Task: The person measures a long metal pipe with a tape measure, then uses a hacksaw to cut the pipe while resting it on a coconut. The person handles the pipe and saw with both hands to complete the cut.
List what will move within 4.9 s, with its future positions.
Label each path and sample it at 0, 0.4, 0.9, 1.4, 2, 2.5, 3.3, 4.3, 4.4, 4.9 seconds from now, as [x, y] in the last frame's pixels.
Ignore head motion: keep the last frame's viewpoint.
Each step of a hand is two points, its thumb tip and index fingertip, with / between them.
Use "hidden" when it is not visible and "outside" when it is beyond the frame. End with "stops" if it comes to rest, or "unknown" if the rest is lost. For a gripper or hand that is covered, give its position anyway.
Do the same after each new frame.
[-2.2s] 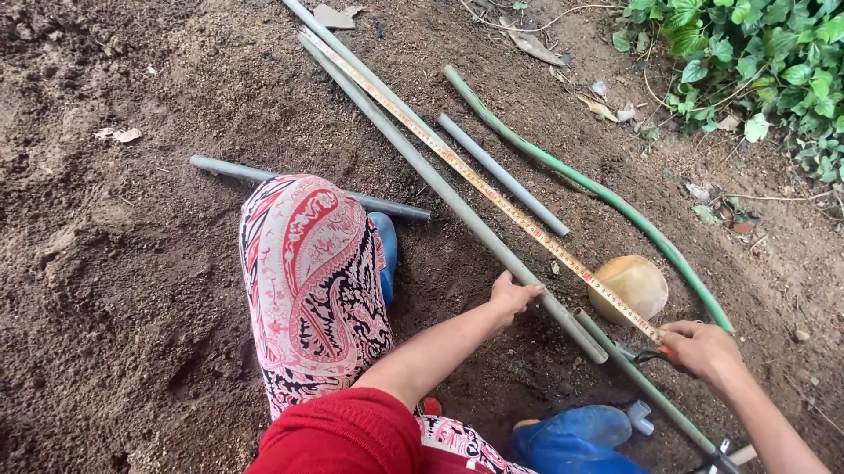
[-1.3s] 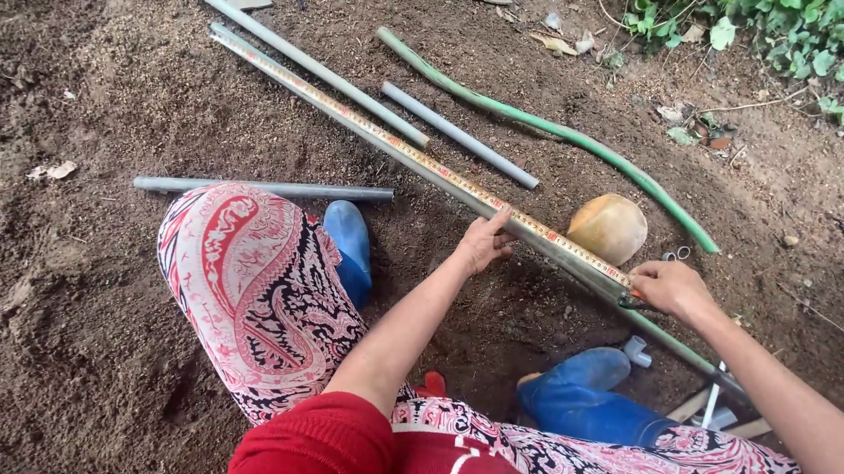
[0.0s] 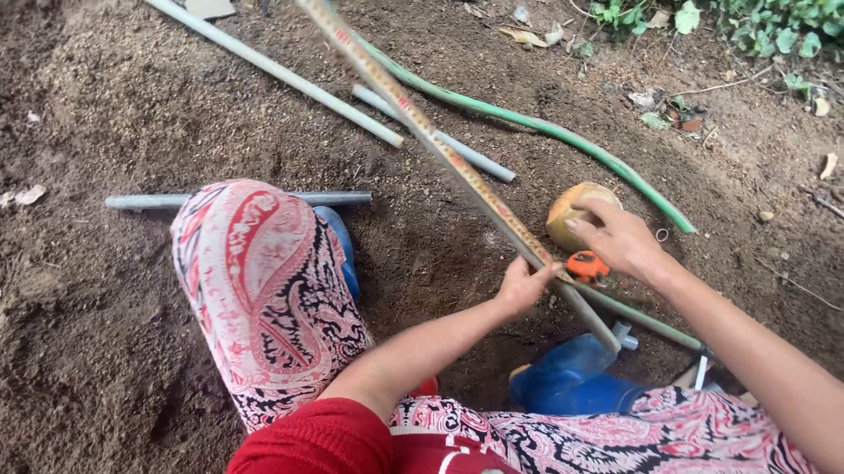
long grey pipe: [442, 155] [476, 142] [486, 140] [478, 132] [533, 174] [554, 198] [547, 192] [451, 124] [435, 119] [424, 111]
orange tape measure: [587, 266] [596, 345] [609, 357] [609, 361] [648, 346] [642, 345] [599, 295] [721, 305] [718, 320] [707, 349]
left hand: [559, 265]/[548, 263] [605, 292]/[591, 287] [613, 306]/[600, 298] [606, 309]/[593, 300] [594, 287]/[588, 274] [573, 236]/[571, 218] [562, 224]/[560, 204] [452, 131]/[452, 124] [434, 125]/[434, 118] [428, 120]/[425, 109]
right hand: [574, 226]/[571, 208] [541, 189]/[537, 166] [536, 189]/[532, 178] [533, 202]/[522, 190] [582, 225]/[568, 214] [588, 230]/[581, 219] [583, 229]/[575, 208] [723, 235]/[711, 235] [711, 255]/[702, 257] [685, 296]/[671, 289]

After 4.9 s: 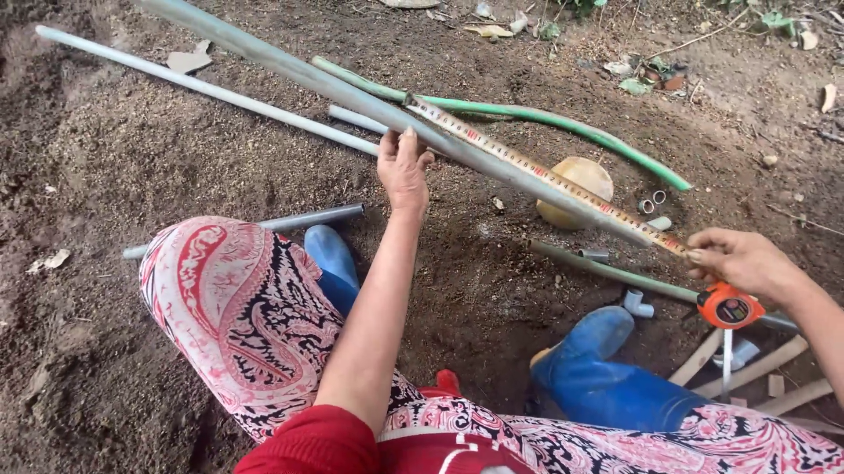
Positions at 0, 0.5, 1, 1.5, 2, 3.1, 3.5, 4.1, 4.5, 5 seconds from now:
long grey pipe: [401, 122] [400, 120] [404, 126] [406, 129] [407, 128] [404, 133] [403, 134] [406, 143] [417, 148] [426, 148]
orange tape measure: [729, 307] [732, 312] [736, 310] [731, 318] [732, 316] [729, 311] [706, 301] [661, 259] [680, 257] [679, 261]
left hand: [406, 131]/[402, 120] [405, 129]/[404, 119] [406, 131]/[402, 122] [407, 127]/[392, 125] [408, 130]/[395, 127] [407, 141]/[405, 135] [408, 145]/[404, 136] [406, 150]/[404, 143] [414, 152]/[409, 145] [424, 151]/[421, 148]
right hand: [697, 257]/[683, 252] [702, 261]/[687, 259] [704, 262]/[689, 258] [693, 267]/[685, 265] [696, 265]/[686, 262] [697, 264]/[685, 260] [698, 252]/[692, 243] [695, 216]/[696, 201] [715, 230]/[732, 222] [746, 246]/[748, 239]

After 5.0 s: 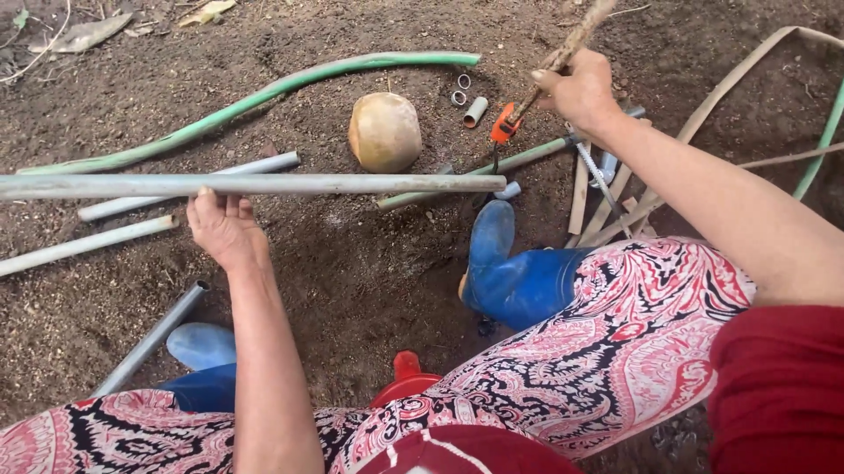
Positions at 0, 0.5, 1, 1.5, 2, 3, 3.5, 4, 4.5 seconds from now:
long grey pipe: [204, 186] [209, 182] [210, 182] [208, 185] [207, 181] [227, 190] [249, 180] [229, 182] [229, 173]
orange tape measure: [505, 125] [508, 138] [516, 134] [511, 140] [525, 141] [522, 140] [537, 139] stops
left hand: [204, 191]/[201, 188] [205, 187]/[202, 184] [207, 185]/[202, 184] [203, 185]/[193, 186] [203, 183]/[194, 184] [205, 185]/[199, 186] [232, 181]/[227, 182] [218, 182]/[216, 181] [220, 171]/[213, 173]
right hand: [539, 77]/[538, 69] [552, 71]/[552, 65] [549, 94]/[550, 86] [541, 125]/[533, 106] [551, 123]/[535, 103] [521, 144]/[540, 123] [604, 191]/[614, 185] [623, 218]/[624, 213] [623, 225]/[629, 222]

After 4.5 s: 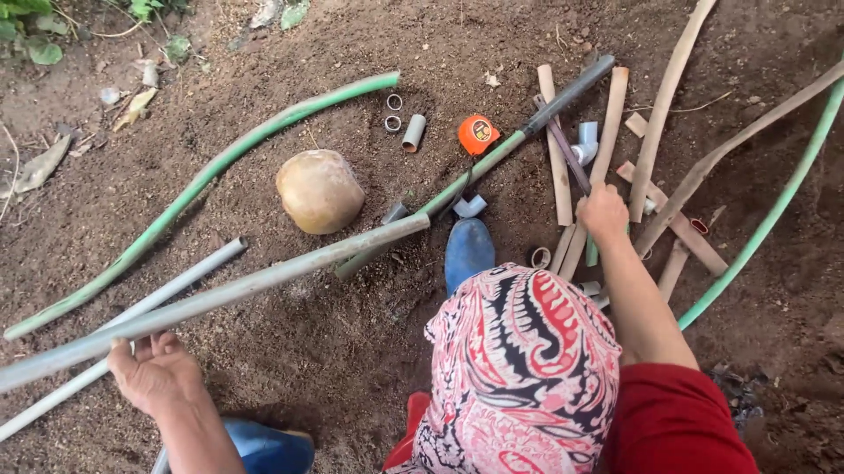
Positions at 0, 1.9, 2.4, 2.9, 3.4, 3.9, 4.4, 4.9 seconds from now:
long grey pipe: [129, 332] outside [215, 248] [245, 226] [286, 201] [281, 203] [280, 205] [266, 207]
thin hacksaw blade: [567, 150] hidden [551, 170] [300, 213] [284, 209] [271, 214] [271, 213] [277, 209]
left hand: [114, 337]/[115, 336] outside [285, 220]/[276, 205] [281, 208]/[285, 191] [292, 207]/[285, 191] [289, 206]/[284, 193] [286, 207]/[281, 194] [262, 217]/[250, 217]

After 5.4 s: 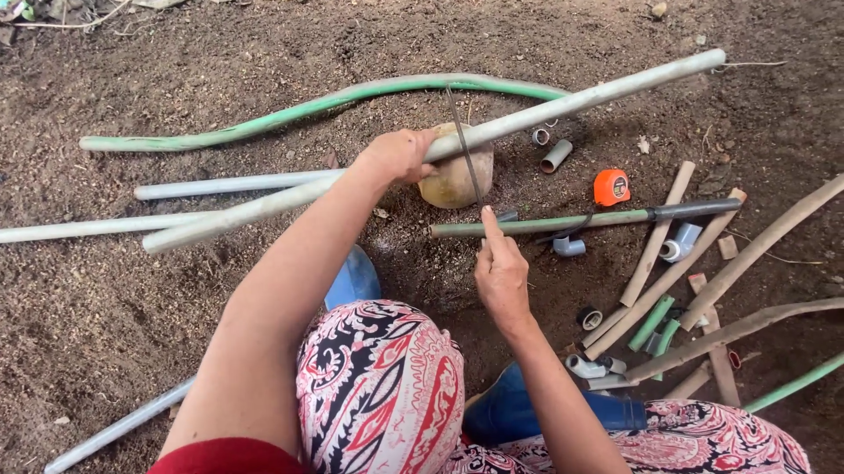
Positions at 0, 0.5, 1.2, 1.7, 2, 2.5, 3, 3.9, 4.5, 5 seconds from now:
left hand: [431, 170]/[424, 151] [421, 163]/[423, 154] [419, 159]/[423, 161] [418, 161]/[422, 163] [420, 171]/[421, 162] [420, 162]/[422, 165] [421, 159]/[423, 169] [419, 161]/[423, 167] [421, 157]/[423, 162] [424, 156]/[426, 161]
right hand: [488, 246]/[487, 208] [488, 250]/[485, 210] [492, 255]/[487, 215] [493, 247]/[488, 206] [493, 249]/[489, 208] [495, 255]/[490, 212] [498, 260]/[494, 219] [495, 252]/[489, 207] [498, 256]/[493, 213] [490, 244]/[486, 201]

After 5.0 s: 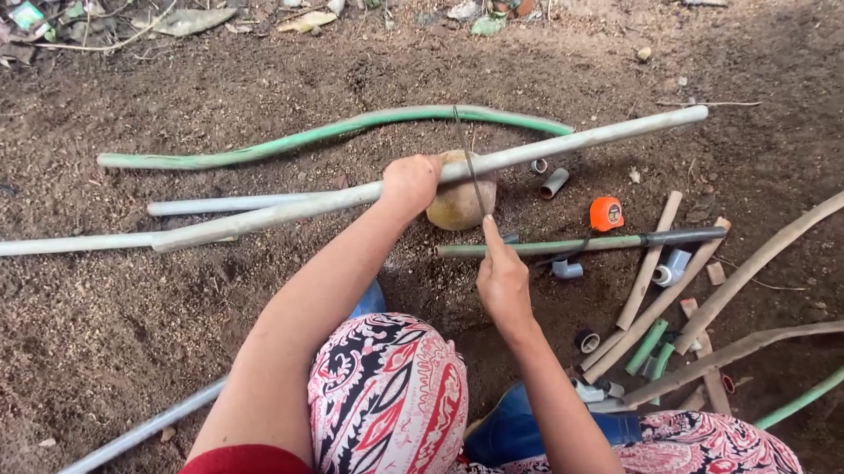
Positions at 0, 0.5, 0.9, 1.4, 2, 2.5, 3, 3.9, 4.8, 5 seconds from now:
thin hacksaw blade: [471, 169] [471, 170] [475, 174] [472, 174] [473, 172] [472, 169] [477, 187] [470, 166] [474, 183] [479, 173]

